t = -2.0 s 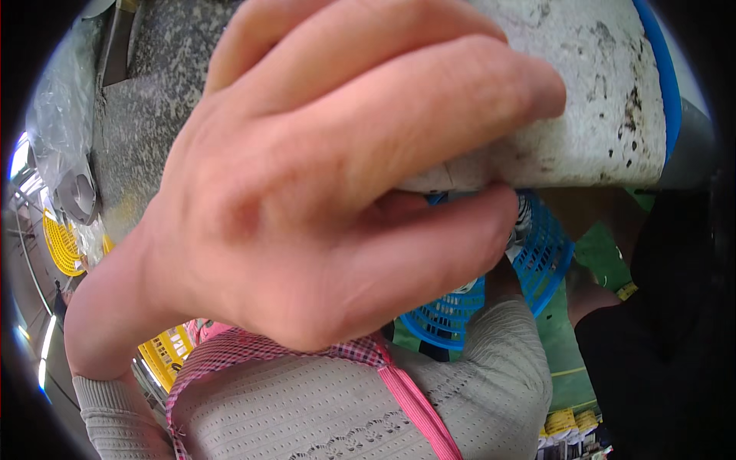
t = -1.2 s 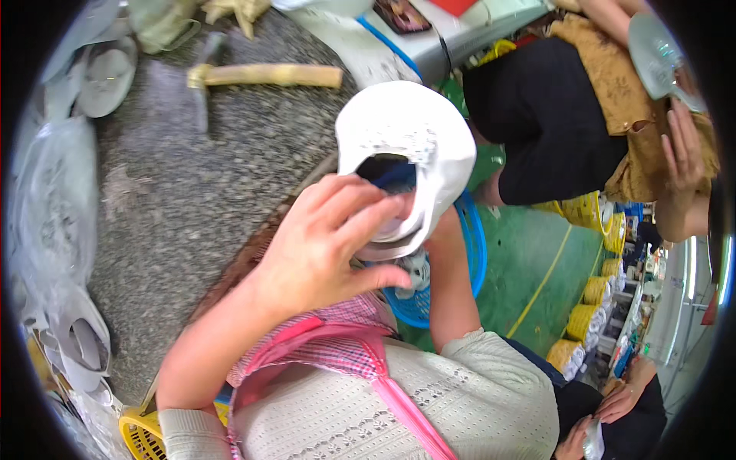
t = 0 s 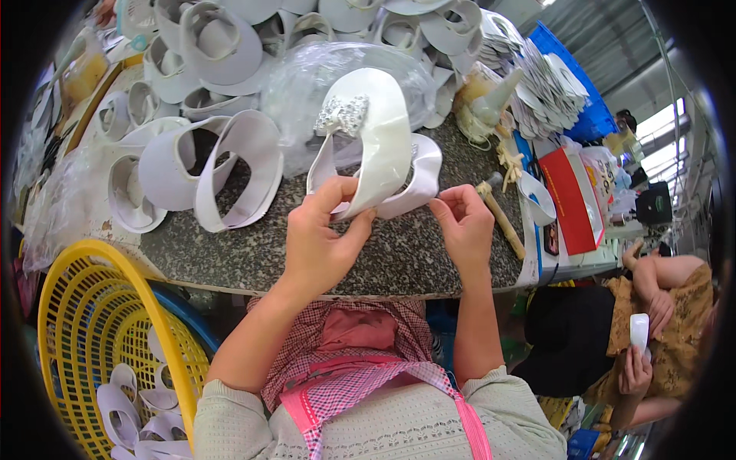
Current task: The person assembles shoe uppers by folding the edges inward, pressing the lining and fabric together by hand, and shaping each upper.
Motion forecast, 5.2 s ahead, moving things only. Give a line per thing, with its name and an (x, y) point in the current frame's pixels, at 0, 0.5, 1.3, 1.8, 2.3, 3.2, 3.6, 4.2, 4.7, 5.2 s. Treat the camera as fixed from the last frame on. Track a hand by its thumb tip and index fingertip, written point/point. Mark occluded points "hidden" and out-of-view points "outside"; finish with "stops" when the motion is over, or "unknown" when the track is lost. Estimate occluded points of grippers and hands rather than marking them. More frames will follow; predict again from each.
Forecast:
white shoe upper with glitter bow: (362, 138) (431, 183) (445, 216) (463, 209) (474, 210) (472, 192) (460, 192) (433, 188) (484, 202) (466, 274)
white shoe upper with glitter bow: (415, 175) (408, 207) stops
left hand: (373, 212)/(368, 191) (439, 241)/(420, 239) (436, 184)/(442, 181) (465, 201)/(466, 191) (472, 187)/(477, 210) (452, 102)/(450, 108) (443, 104)/(448, 108) (423, 88)/(440, 112) (457, 212)/(475, 171) (430, 296)/(447, 284)
right hand: (430, 200)/(440, 195) (455, 190)/(443, 183) (499, 220)/(480, 215) (492, 221)/(481, 219) (494, 218)/(482, 216) (505, 262)/(485, 236) (482, 282)/(469, 231) (400, 311)/(429, 251) (471, 261)/(477, 254) (458, 302)/(468, 281)

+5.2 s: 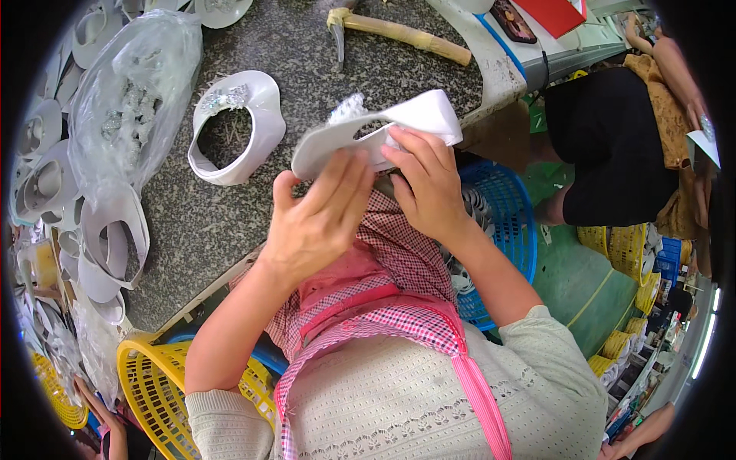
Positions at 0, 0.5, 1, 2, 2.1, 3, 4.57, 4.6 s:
white shoe upper with glitter bow: (377, 136) (361, 140) (344, 139) (332, 122) (329, 121) (329, 122) (322, 115) (322, 114)
left hand: (342, 195)/(350, 169) (361, 203)/(364, 174) (352, 172)/(365, 152) (358, 157)/(358, 138) (355, 153)/(359, 135) (350, 161)/(347, 141) (332, 141)/(333, 133) (335, 143)/(337, 133)
right hand: (398, 175)/(387, 144) (398, 184)/(394, 169) (393, 184)/(383, 167) (389, 179)/(377, 159) (386, 179)/(374, 160) (377, 173)/(367, 154) (369, 171)/(356, 146) (371, 171)/(357, 147)

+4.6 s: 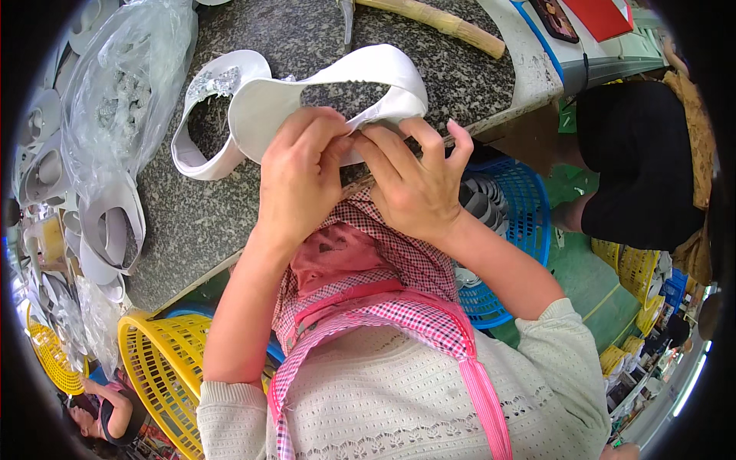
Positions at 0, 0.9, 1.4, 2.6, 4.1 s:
white shoe upper with glitter bow: (328, 102) (324, 98) (344, 117) (368, 124) (341, 120)
left hand: (340, 137)/(342, 126) (326, 113)/(334, 104) (346, 165)/(356, 138) (348, 174)/(356, 145) (331, 149)/(311, 128)
right hand: (380, 170)/(366, 141) (384, 168)/(369, 145) (394, 180)/(381, 153) (423, 175)/(395, 135) (362, 136)/(374, 120)

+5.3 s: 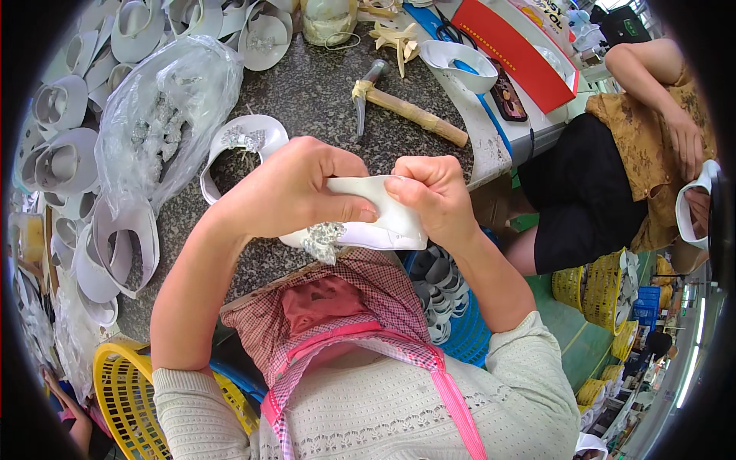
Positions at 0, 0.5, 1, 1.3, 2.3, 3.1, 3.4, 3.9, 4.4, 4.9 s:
white shoe upper with glitter bow: (362, 215) (367, 212) (378, 209) (364, 223) (376, 186) (390, 173) (383, 153) (381, 109) (419, 128) (435, 126)
left hand: (368, 218)/(357, 207) (341, 202)/(338, 189) (384, 193)/(363, 189) (401, 170)/(391, 177) (326, 138)/(346, 136) (348, 116)/(376, 141) (346, 105)/(363, 113) (322, 54)/(343, 59) (339, 68)/(346, 72) (404, 137)/(402, 131)
right hand: (388, 189)/(407, 205) (448, 180)/(421, 207) (405, 211)/(408, 207) (419, 210)/(413, 203) (434, 131)/(403, 151) (456, 133)/(416, 135) (467, 139)/(415, 139) (457, 171)/(407, 139) (442, 144)/(424, 122) (419, 159)/(429, 123)

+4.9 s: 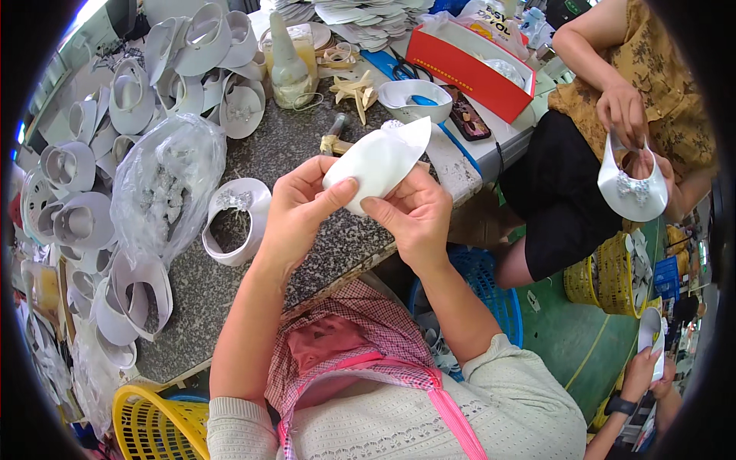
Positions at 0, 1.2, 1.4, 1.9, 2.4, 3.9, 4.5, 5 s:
white shoe upper with glitter bow: (377, 164) (423, 170) (460, 174) (499, 200) (442, 239) (373, 309) (339, 213) (341, 241)
left hand: (351, 180)/(352, 174) (393, 202)/(386, 193) (416, 217)/(405, 211) (433, 261)/(422, 248) (435, 306)/(440, 246) (372, 284)/(362, 293) (312, 271)/(319, 264) (337, 292)/(342, 276)
right hand: (367, 196)/(373, 163) (420, 199)/(423, 180) (444, 196)/(438, 173) (482, 223)/(471, 191) (436, 254)/(447, 232) (399, 220)/(403, 252) (395, 240)/(393, 237) (382, 264)/(373, 253)

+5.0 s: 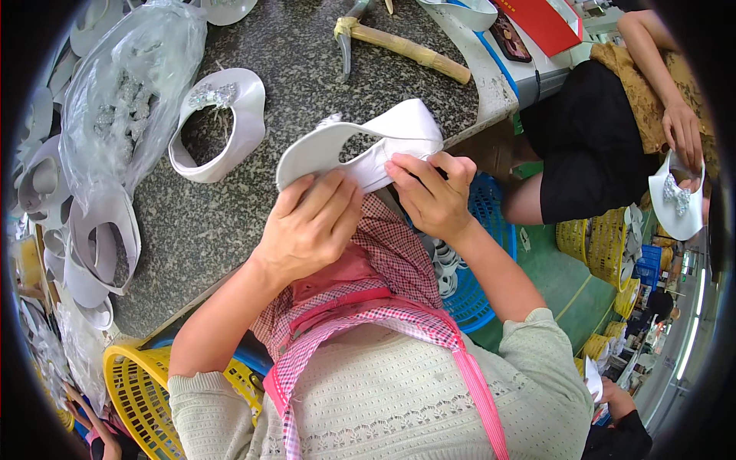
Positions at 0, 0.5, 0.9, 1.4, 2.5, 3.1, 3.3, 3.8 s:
white shoe upper with glitter bow: (360, 149) (352, 149) (469, 63) (572, 3) outside stops
white shoe upper with glitter bow: (219, 124) (219, 124) (219, 124) (219, 124) (300, 145) (316, 159) (321, 144) (320, 89)
left hand: (347, 215)/(356, 195) (339, 215)/(352, 187) (326, 228)/(330, 210) (279, 197)/(278, 183) (270, 160)/(243, 115) (252, 139)/(269, 109) (253, 96)/(269, 96) (261, 157)/(275, 127)
right hand: (403, 183)/(396, 167) (400, 177)/(389, 159) (460, 127)/(458, 120) (518, 14)/(522, 8) (299, 175)/(293, 156) (353, 145)/(334, 144) (382, 117)/(359, 116) (366, 140)/(363, 129)

